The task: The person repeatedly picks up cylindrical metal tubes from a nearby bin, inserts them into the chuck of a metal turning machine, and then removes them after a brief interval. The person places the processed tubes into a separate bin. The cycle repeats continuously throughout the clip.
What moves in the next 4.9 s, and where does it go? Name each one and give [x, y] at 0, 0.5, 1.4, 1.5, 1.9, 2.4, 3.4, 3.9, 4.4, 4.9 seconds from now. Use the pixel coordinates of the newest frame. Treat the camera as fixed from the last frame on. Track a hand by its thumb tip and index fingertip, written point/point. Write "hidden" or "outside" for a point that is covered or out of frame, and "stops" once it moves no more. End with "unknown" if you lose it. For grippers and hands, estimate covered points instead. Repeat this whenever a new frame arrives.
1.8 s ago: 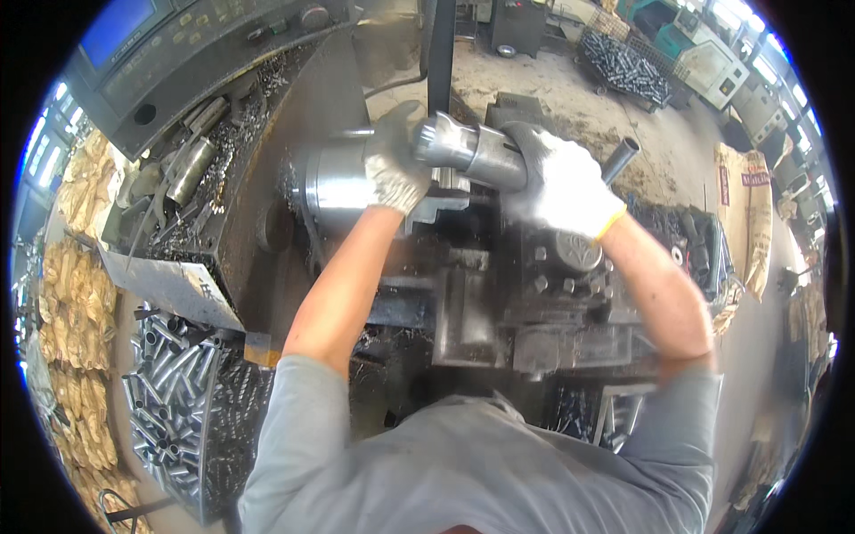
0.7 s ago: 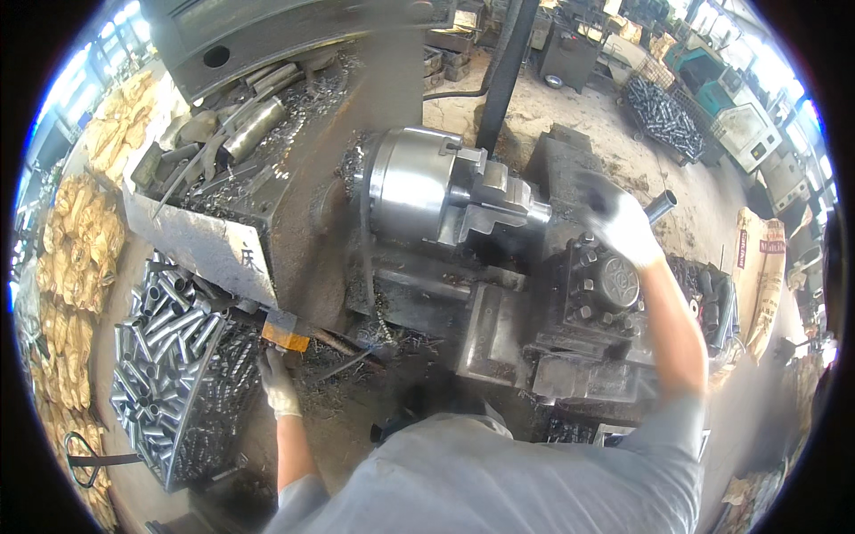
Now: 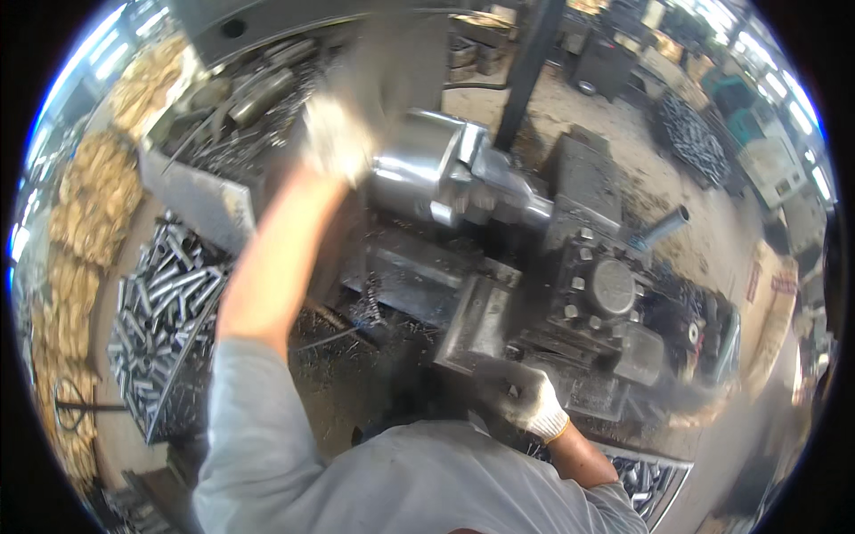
left hand: [394, 97]/[376, 59] outside outside outside [233, 466]/[239, 465] [236, 463]/[247, 465] outside outside outside unknown
right hand: [485, 390]/[479, 367] [329, 406]/[322, 398] [264, 432]/[263, 425] [244, 408]/[242, 401] [194, 290]/[201, 285] [202, 284]/[204, 278] outside outside outside outside

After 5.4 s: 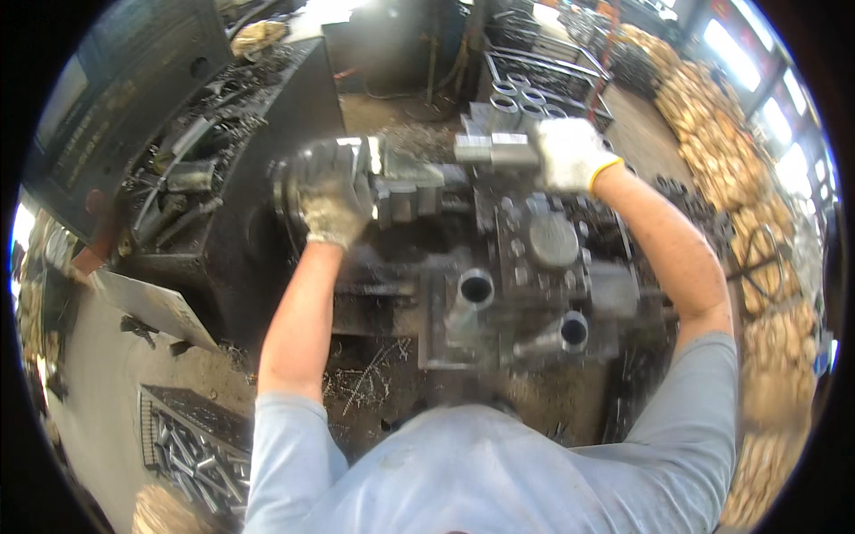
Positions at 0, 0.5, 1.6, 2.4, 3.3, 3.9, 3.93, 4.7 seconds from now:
steel tube: [497, 150] [426, 361] [554, 334] stops
steel tube: [553, 339] [553, 339] [446, 378] [415, 330] [457, 197] stops
split metal sleeve half: [512, 150] [443, 367] [448, 340] [417, 322] hidden hidden hidden hidden
split metal sleeve half: hidden [434, 371] hidden [406, 332] hidden hidden hidden hidden
left hand: [357, 176]/[345, 142] [430, 337]/[425, 325] [409, 358]/[409, 337] [366, 307]/[399, 287] [242, 398]/[263, 393] [233, 381]/[228, 380] [223, 377]/[210, 375] [257, 349]/[238, 329]
right hand: [535, 179]/[543, 148] [444, 396]/[462, 356] [536, 357]/[540, 331] [402, 368]/[413, 321] [475, 218]/[475, 196] [578, 196]/[578, 173] [594, 208]/[594, 187] [578, 365]/[591, 323]

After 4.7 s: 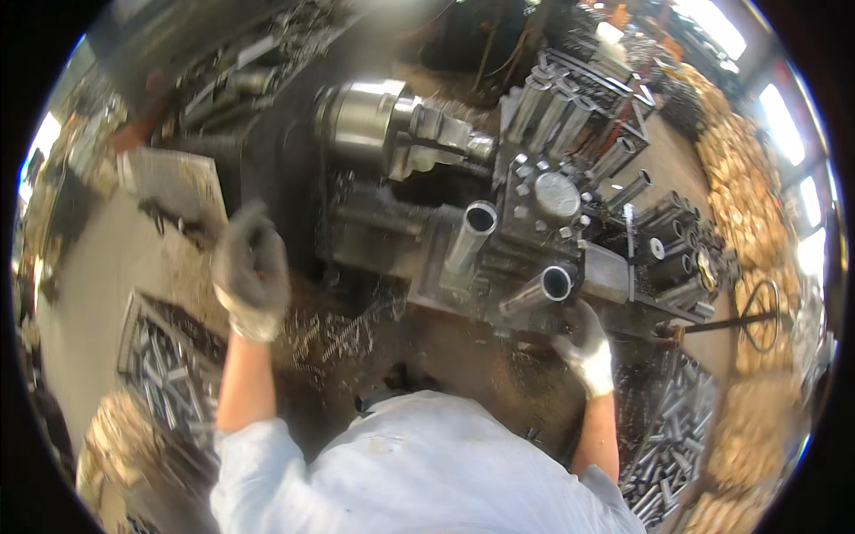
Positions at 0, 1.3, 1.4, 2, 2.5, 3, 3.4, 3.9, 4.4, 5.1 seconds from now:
steel tube: hidden outside outside outside outside outside outside outside outside [246, 499]
steel tube: [538, 291] outside outside outside outside stops
left hand: [266, 225]/[257, 199] outside outside outside unknown
right hand: [560, 338]/[581, 301] outside outside outside outside outside outside outside outside [255, 489]/[248, 475]

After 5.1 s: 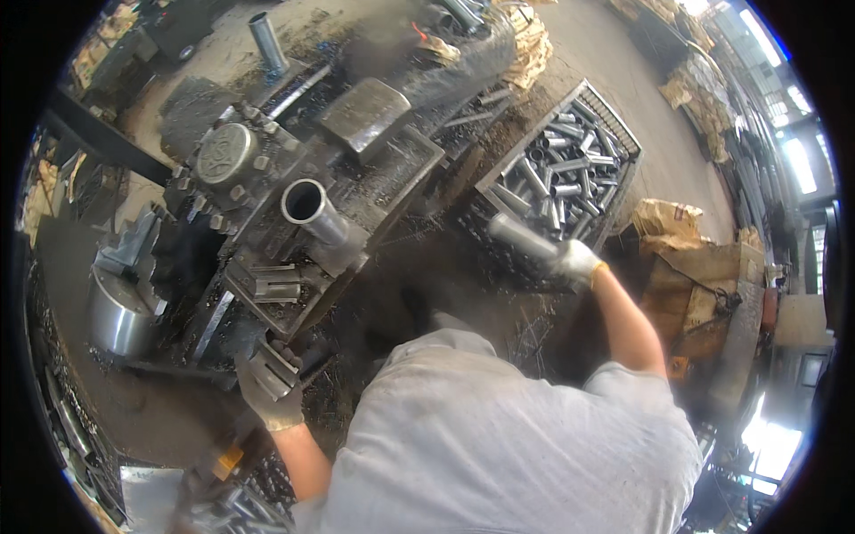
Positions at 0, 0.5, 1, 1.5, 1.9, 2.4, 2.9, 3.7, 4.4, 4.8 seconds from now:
steel tube: [318, 216] [318, 216] [279, 337] [225, 351] [155, 302] [186, 184] [186, 194] [158, 217] [158, 217] hidden
split metal sleeve half: [274, 370] [310, 346] [315, 363] [237, 354] [206, 282] hidden hidden hidden hidden hidden
split metal sleeve half: [277, 284] [277, 284] [275, 280] [262, 291] [215, 245] [198, 175] hidden hidden hidden hidden
left hand: [235, 352]/[257, 333] [274, 330]/[302, 312] [262, 333]/[302, 316] [201, 339]/[220, 306] [222, 272]/[231, 251] [262, 388]/[259, 383] [259, 475]/[265, 466] [95, 385]/[70, 384] [196, 401]/[184, 401] [569, 409]/[569, 405]
right hand: [543, 273]/[548, 262] [385, 230]/[382, 193] [304, 297]/[275, 267] [255, 306]/[261, 278] [227, 313]/[160, 257] [214, 176]/[198, 168] [206, 192]/[199, 181] [318, 313]/[290, 303] [333, 326]/[306, 332] [350, 449]/[339, 455]

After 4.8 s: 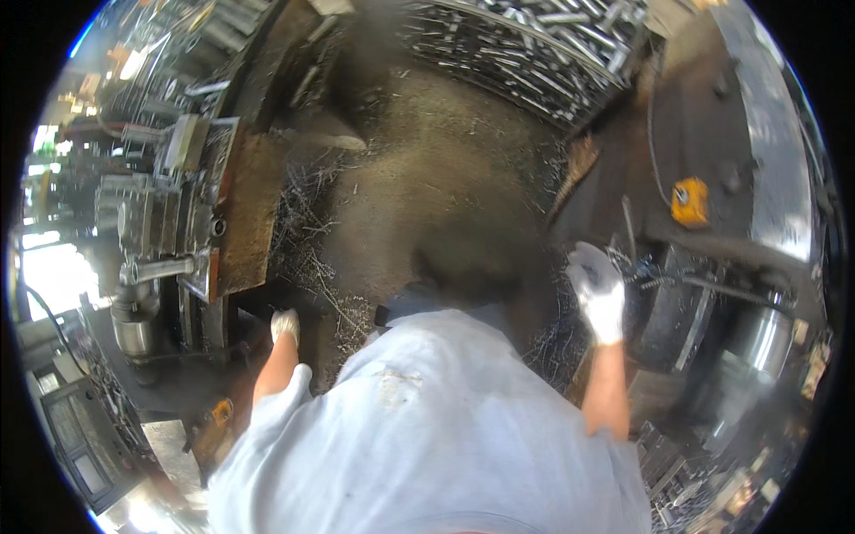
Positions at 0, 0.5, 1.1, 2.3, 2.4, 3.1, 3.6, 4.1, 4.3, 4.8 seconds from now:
steel tube: [160, 270] [160, 270] [160, 270] [160, 270] [160, 270] [160, 270] [160, 270] [160, 270] [160, 270] [161, 303]
steel tube: hidden hidden [133, 259] [133, 259] [133, 258] [123, 235] [177, 308] [191, 278] [163, 226] [164, 232]
split metal sleeve half: hidden hidden hidden hidden hidden [130, 221] [192, 294] [184, 293] stops
split metal sleeve half: hidden hidden hidden hidden hidden hidden [199, 302] [213, 315] [184, 284] [176, 313]
left hand: [296, 307]/[297, 308] [263, 402]/[270, 402] [253, 428]/[256, 421] [263, 352]/[265, 357] [219, 345]/[210, 356] [135, 312]/[120, 326] [178, 304]/[191, 288] [196, 328]/[202, 302] [186, 293]/[179, 301] [154, 317]/[163, 308]
right hand: [571, 267]/[577, 247] [467, 156]/[474, 145] [230, 99]/[224, 96] [124, 251]/[123, 252] [142, 247]/[142, 245] [135, 209]/[126, 204] [184, 300]/[204, 295] [218, 281]/[219, 269] [193, 238]/[184, 229] [222, 278]/[213, 270]

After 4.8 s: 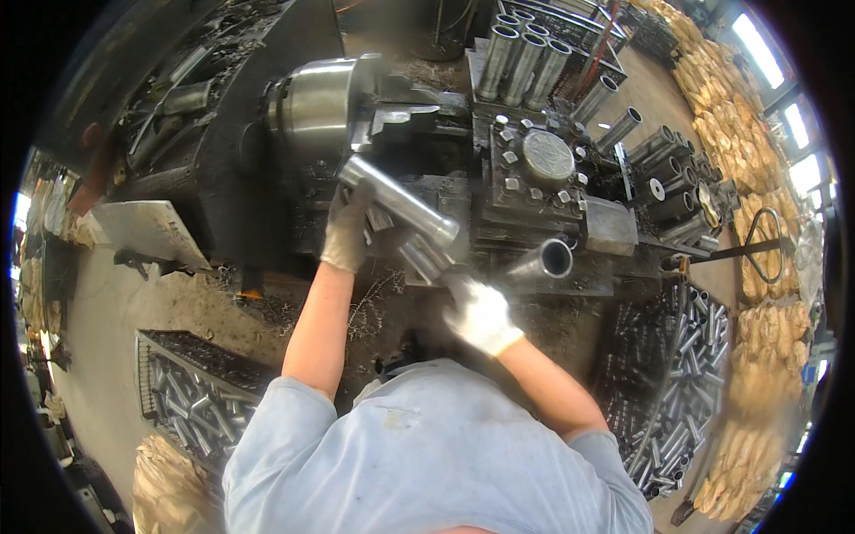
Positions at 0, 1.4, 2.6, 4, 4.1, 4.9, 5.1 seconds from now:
steel tube: [399, 200] [456, 116] [453, 113] [453, 113] [453, 113] hidden hidden
steel tube: [540, 264] [540, 264] [540, 264] [531, 276] [513, 309] outside outside
left hand: [369, 177]/[375, 172] [327, 274]/[329, 269] [178, 268]/[164, 264] [377, 403]/[373, 402] [376, 439]/[373, 440] [517, 515]/[513, 511] [565, 521]/[573, 511]
right hand: [448, 303]/[451, 278] [480, 136]/[467, 115] [610, 179]/[613, 157] [510, 285]/[518, 273] [497, 314]/[500, 290] outside outside

